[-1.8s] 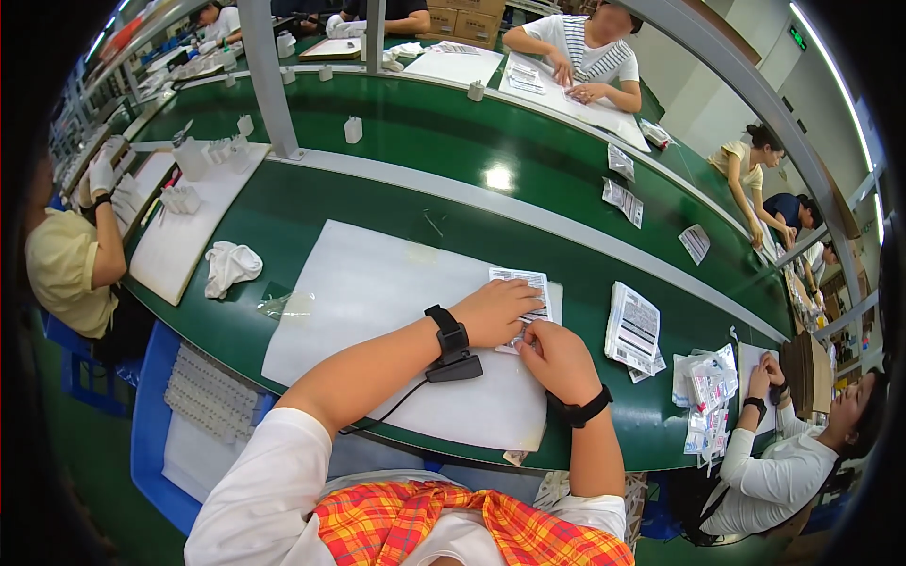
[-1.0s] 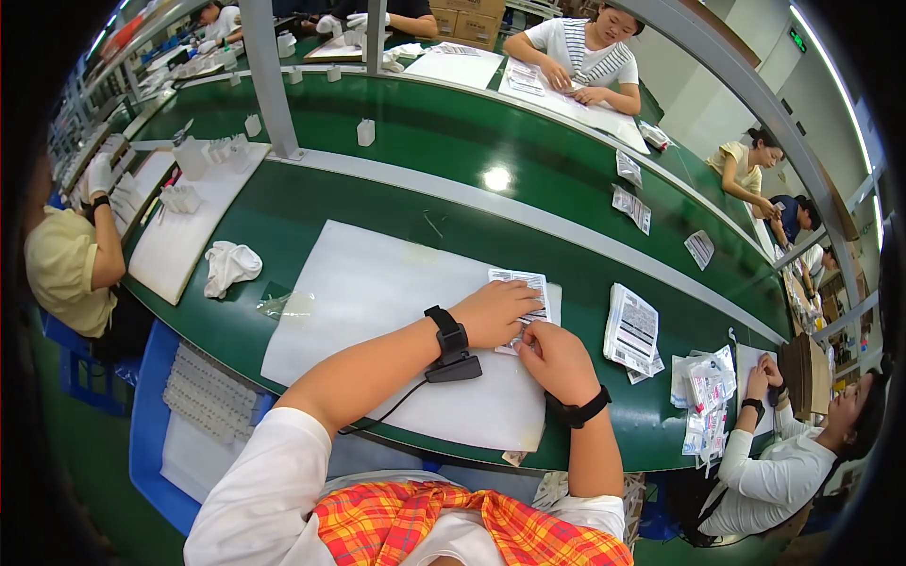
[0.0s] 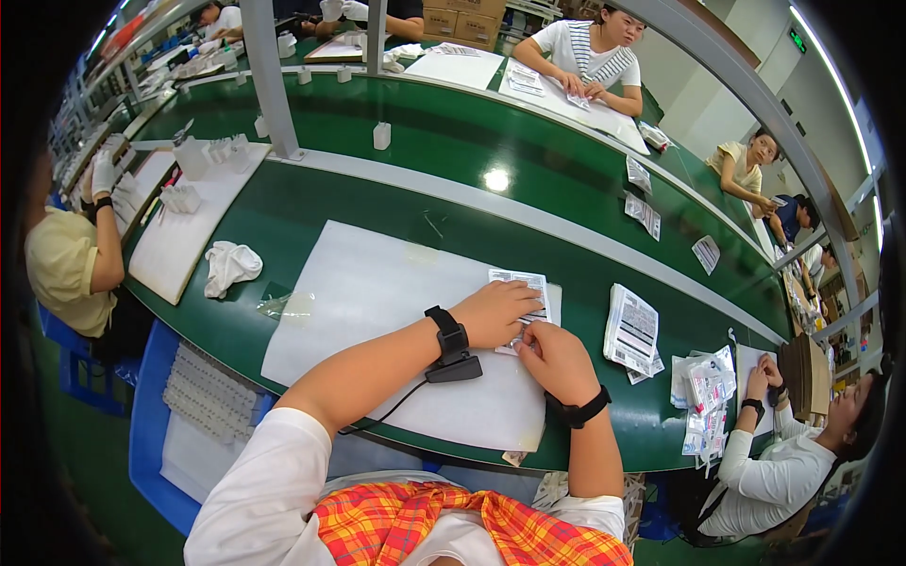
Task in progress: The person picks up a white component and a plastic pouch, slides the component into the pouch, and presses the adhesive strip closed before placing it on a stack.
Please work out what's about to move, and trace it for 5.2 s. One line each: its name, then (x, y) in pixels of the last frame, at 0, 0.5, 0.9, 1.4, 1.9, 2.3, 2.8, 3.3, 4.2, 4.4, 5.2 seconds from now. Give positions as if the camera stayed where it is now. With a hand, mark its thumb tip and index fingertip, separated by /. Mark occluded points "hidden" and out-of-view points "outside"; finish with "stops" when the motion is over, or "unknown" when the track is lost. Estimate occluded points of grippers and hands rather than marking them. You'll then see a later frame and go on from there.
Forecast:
printed plastic pouch: (521, 307) (521, 307) (521, 307) (521, 307) (525, 310) (522, 303) (524, 312) (549, 285) (541, 321) stops
small white block component: (382, 136) (382, 136) (382, 136) (426, 136) (570, 291) (531, 326) hidden hidden hidden hidden hidden
left hand: (517, 322)/(538, 307) (518, 322)/(539, 305) (527, 334)/(544, 312) (546, 340)/(555, 318) (518, 324)/(539, 301) (521, 326)/(533, 300) (508, 316)/(531, 283) (531, 293)/(533, 277) (511, 337)/(537, 326) (506, 329)/(531, 319) (501, 331)/(520, 317)
right hand: (520, 347)/(530, 345) (519, 346)/(529, 345) (498, 231)/(504, 231) (416, 133)/(442, 129) (555, 310)/(575, 278) (520, 347)/(549, 313) (531, 324)/(536, 311) (577, 305)/(570, 301) (514, 362)/(515, 346) (512, 354)/(513, 346) (656, 482)/(656, 477)

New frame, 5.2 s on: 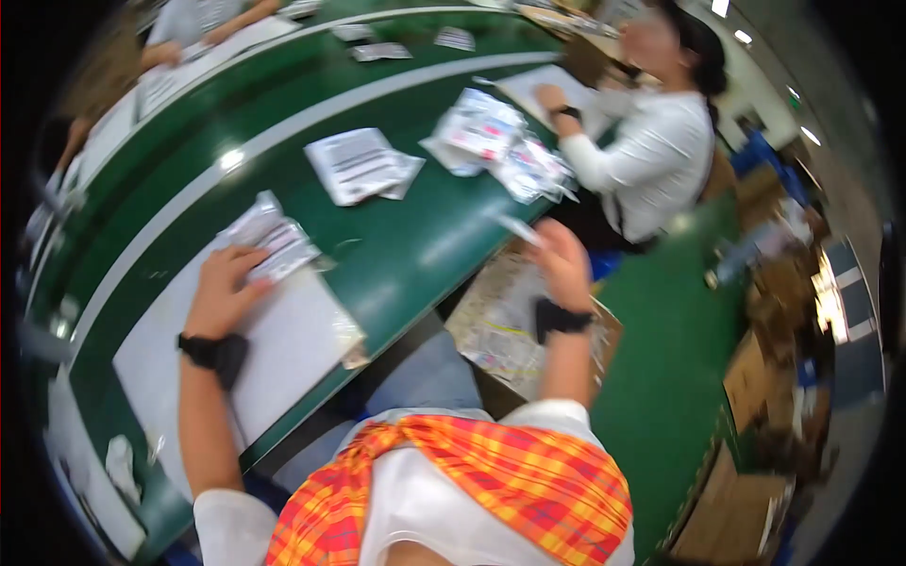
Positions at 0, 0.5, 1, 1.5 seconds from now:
printed plastic pouch: (269, 241) (276, 240) (285, 238) (291, 163)
left hand: (261, 282)/(265, 254) (269, 277)/(266, 249) (272, 268)/(272, 256) (259, 262)/(257, 263)
right hand: (532, 248)/(529, 245) (403, 230)/(392, 198) (310, 238)/(303, 201) (283, 137)/(280, 121)

